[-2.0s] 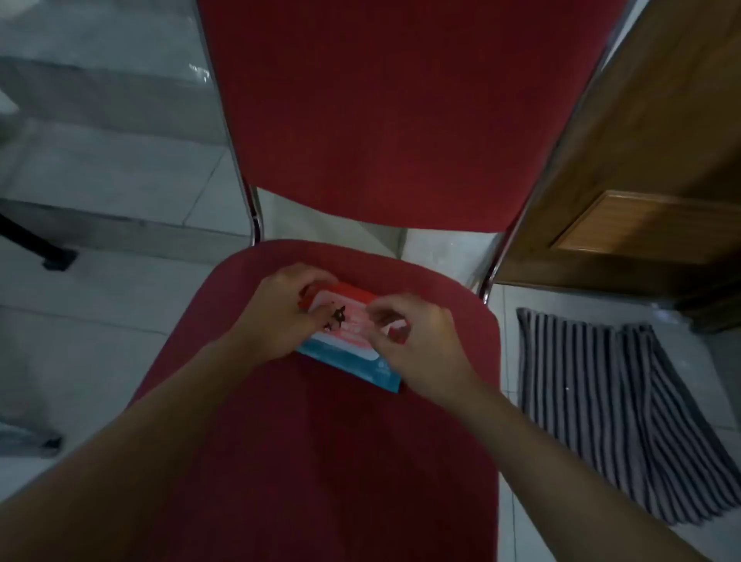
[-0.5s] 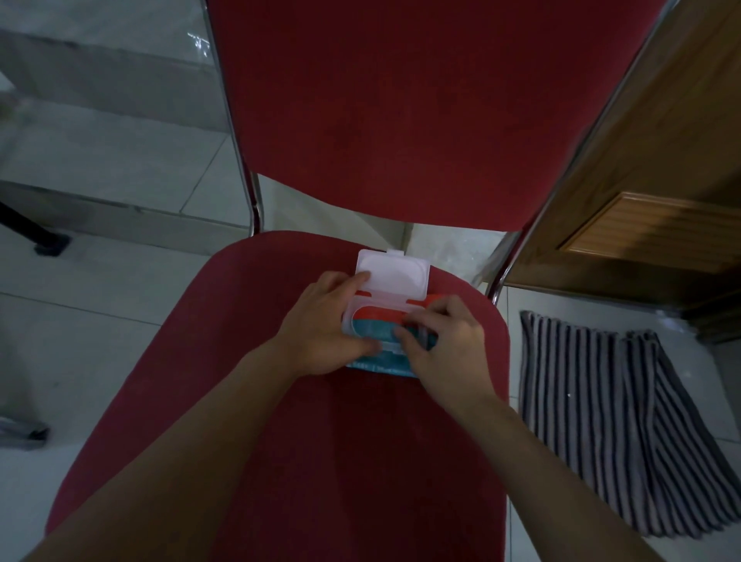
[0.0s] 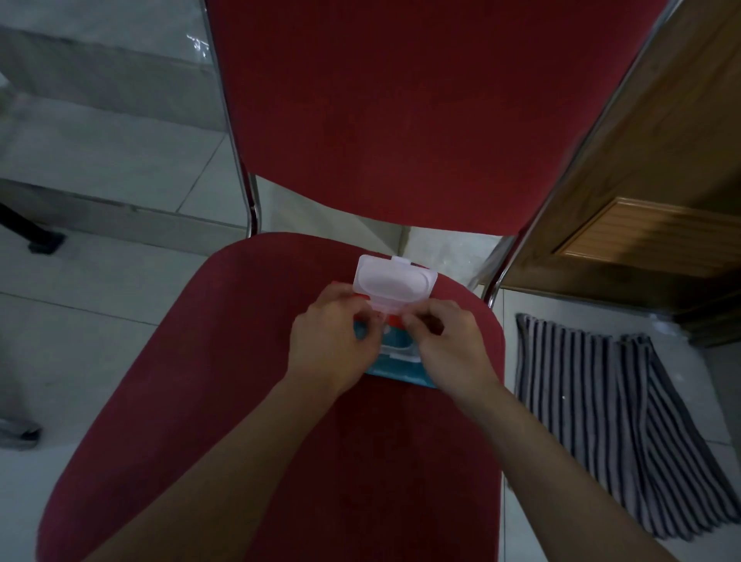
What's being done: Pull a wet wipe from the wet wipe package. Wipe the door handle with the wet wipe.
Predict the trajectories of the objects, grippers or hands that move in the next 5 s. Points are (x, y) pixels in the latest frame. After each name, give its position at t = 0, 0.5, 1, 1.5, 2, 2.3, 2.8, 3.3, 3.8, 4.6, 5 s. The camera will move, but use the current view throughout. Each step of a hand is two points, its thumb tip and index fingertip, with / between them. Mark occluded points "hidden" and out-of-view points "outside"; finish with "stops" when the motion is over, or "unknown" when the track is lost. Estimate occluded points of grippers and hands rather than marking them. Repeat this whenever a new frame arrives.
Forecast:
red and teal wet wipe package: (391, 341) (378, 332) (376, 331) (383, 335) (385, 340) (391, 338) (393, 335) (392, 336) (458, 302) hidden hidden
white wet wipe: hidden hidden (373, 321) (390, 309) (390, 302) (433, 290) (452, 374) (454, 405) (659, 227) hidden hidden
left hand: (380, 315)/(373, 318) (335, 288)/(339, 298) (333, 286)/(335, 296) (327, 292)/(329, 300) (366, 296)/(346, 306) (396, 339)/(346, 306) (407, 342)/(347, 300) (378, 331)/(350, 303) (679, 161)/(642, 195) unknown
right hand: (406, 316)/(394, 314) (404, 316)/(383, 308) (384, 312)/(381, 317) (422, 295)/(404, 292) (402, 300)/(393, 306) (454, 278)/(432, 274) (434, 336)/(404, 316) (435, 365)/(393, 334) (692, 161)/(651, 131) unknown

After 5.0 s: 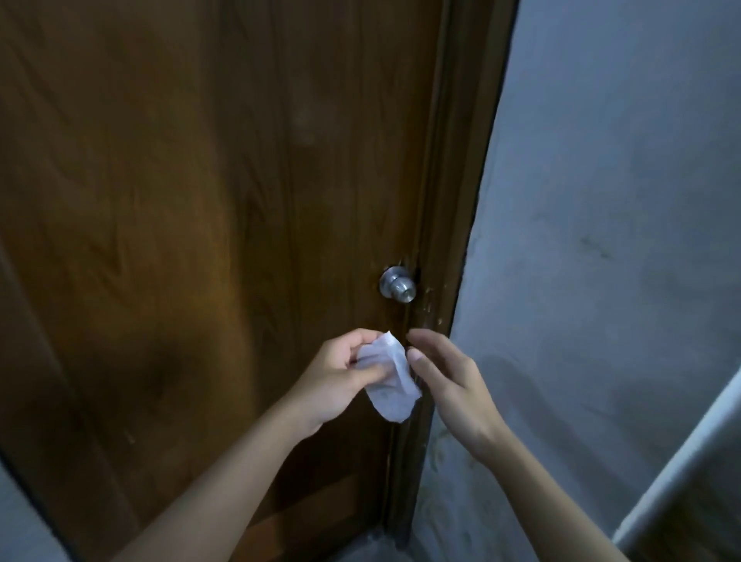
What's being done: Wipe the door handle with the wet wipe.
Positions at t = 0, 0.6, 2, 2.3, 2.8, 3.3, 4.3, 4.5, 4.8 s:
white wet wipe: (389, 375) (409, 286) (414, 288) (415, 296) (407, 278) stops
left hand: (394, 363)/(398, 337) (399, 274)/(404, 265) (407, 293)/(400, 271) stops
right hand: (407, 350)/(403, 327) (411, 273)/(403, 269) (418, 299)/(414, 279) (413, 304)/(417, 277) (406, 286)/(419, 257) (407, 294)/(404, 277) (411, 292)/(411, 272) (406, 297)/(405, 278) (409, 284)/(408, 270)

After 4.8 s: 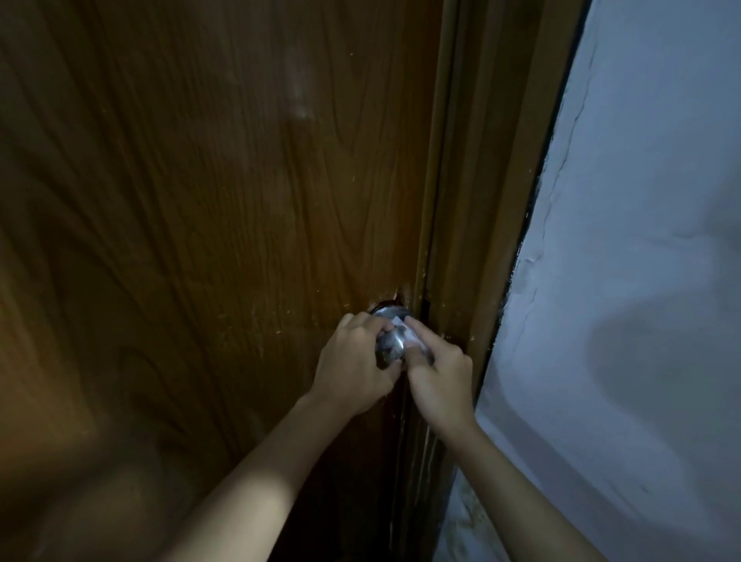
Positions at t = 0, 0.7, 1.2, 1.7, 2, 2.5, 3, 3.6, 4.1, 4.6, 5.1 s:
white wet wipe: (409, 335) (407, 379) (405, 329) (405, 379) (397, 384) (400, 402) (406, 332) (404, 343) (415, 338) (394, 367) (397, 371)
left hand: (403, 350)/(395, 314) (403, 351)/(394, 317) (403, 347)/(395, 318) (400, 351)/(392, 318) (396, 359)/(391, 317) (402, 408)/(398, 378) (404, 343)/(404, 320) (407, 362)/(395, 336) (405, 357)/(404, 332) (409, 363)/(379, 351) (411, 365)/(400, 352)
right hand: (410, 338)/(409, 311) (407, 350)/(394, 350) (399, 346)/(393, 315) (397, 351)/(395, 337) (384, 365)/(387, 362) (402, 375)/(384, 373) (414, 364)/(399, 320) (401, 363)/(406, 315) (408, 356)/(397, 326) (428, 368)/(401, 330) (426, 353)/(400, 328)

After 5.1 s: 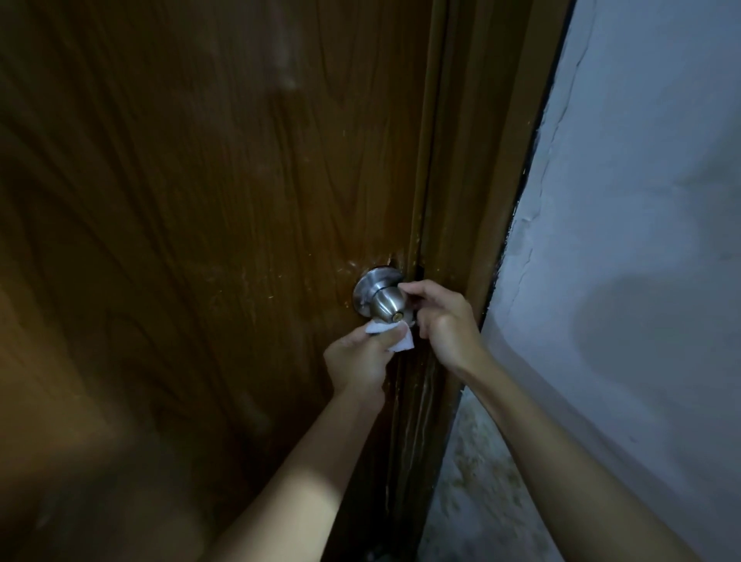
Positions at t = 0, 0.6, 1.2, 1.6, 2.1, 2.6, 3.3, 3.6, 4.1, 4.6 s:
white wet wipe: (393, 335) (397, 330) (387, 345) (413, 353) (400, 266) (400, 274) (408, 280) (409, 285) (408, 284) (410, 292)
left hand: (406, 329)/(395, 317) (412, 329)/(409, 321) (391, 343)/(393, 333) (423, 350)/(389, 336) (412, 314)/(371, 247) (398, 320)/(369, 253) (396, 316)/(369, 251) (397, 320)/(372, 253) (398, 319)/(371, 256) (405, 318)/(375, 255)
right hand: (421, 316)/(395, 292) (415, 315)/(395, 291) (418, 312)/(407, 286) (428, 338)/(422, 334) (413, 267)/(407, 263) (400, 293)/(396, 266) (391, 299)/(400, 271) (387, 307)/(390, 285) (384, 313)/(397, 280) (395, 314)/(390, 295)

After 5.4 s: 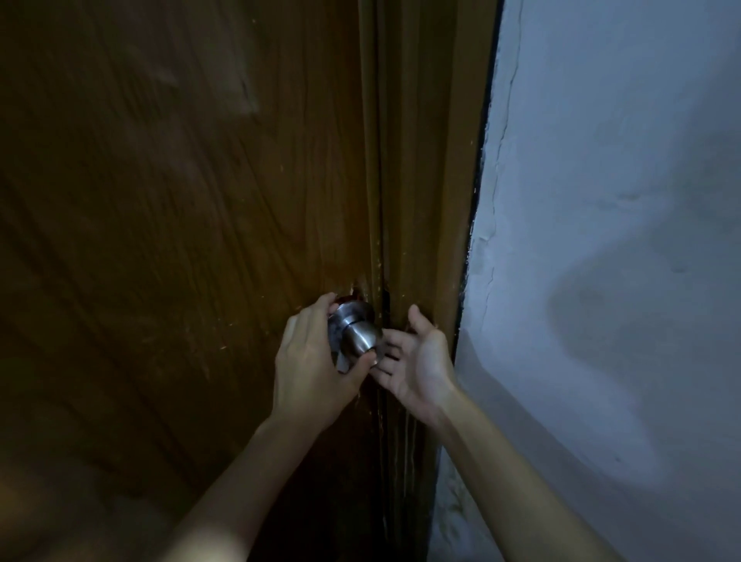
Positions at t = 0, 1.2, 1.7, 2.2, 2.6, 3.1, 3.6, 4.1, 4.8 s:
white wet wipe: (343, 362) hidden (335, 343) (343, 307) (352, 313) (353, 309) (361, 291) (329, 317) (338, 322)
left hand: (373, 356)/(335, 289) (318, 372)/(315, 354) (344, 339)/(348, 339) (337, 307)/(338, 300) (333, 331)/(340, 323) (336, 323)/(337, 321) (345, 307)/(345, 306) (325, 323)/(321, 328) (323, 336)/(322, 339)
right hand: (408, 310)/(368, 331) (414, 318)/(371, 334) (385, 323)/(362, 330) (358, 330)/(362, 303) (355, 338)/(367, 313) (349, 341)/(367, 315) (346, 347)/(365, 321) stops

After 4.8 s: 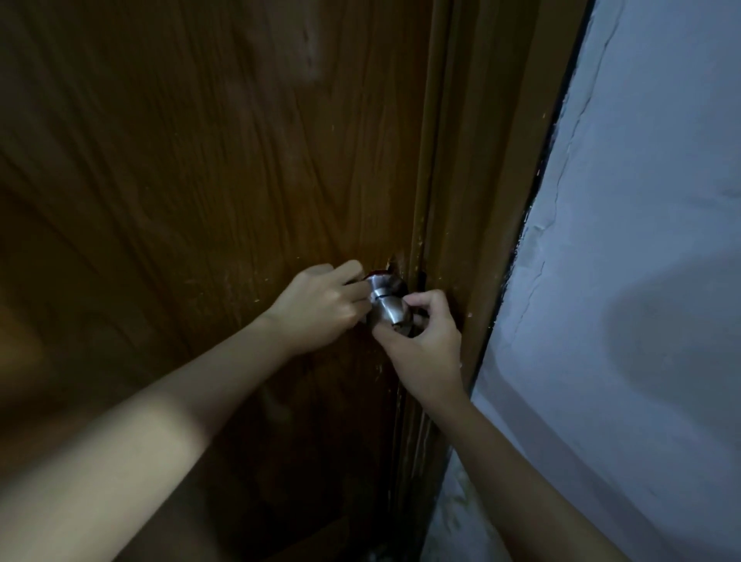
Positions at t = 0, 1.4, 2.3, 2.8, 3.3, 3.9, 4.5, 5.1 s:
white wet wipe: (369, 294) (362, 330) (359, 338) (393, 341) (372, 316) (383, 320) (387, 319) (378, 373)
left hand: (353, 305)/(352, 308) (325, 407)/(366, 343) (360, 317)/(371, 313) (373, 335)/(389, 321) (364, 302)/(326, 269) (355, 316)/(360, 346) (362, 319)/(363, 337) (330, 353)/(328, 383)
right hand: (374, 320)/(397, 300) (387, 353)/(379, 319) (402, 329)/(393, 322) (425, 286)/(407, 295) (417, 311)/(411, 290) (418, 312)/(408, 279) (413, 330)/(406, 320) (424, 380)/(414, 362)

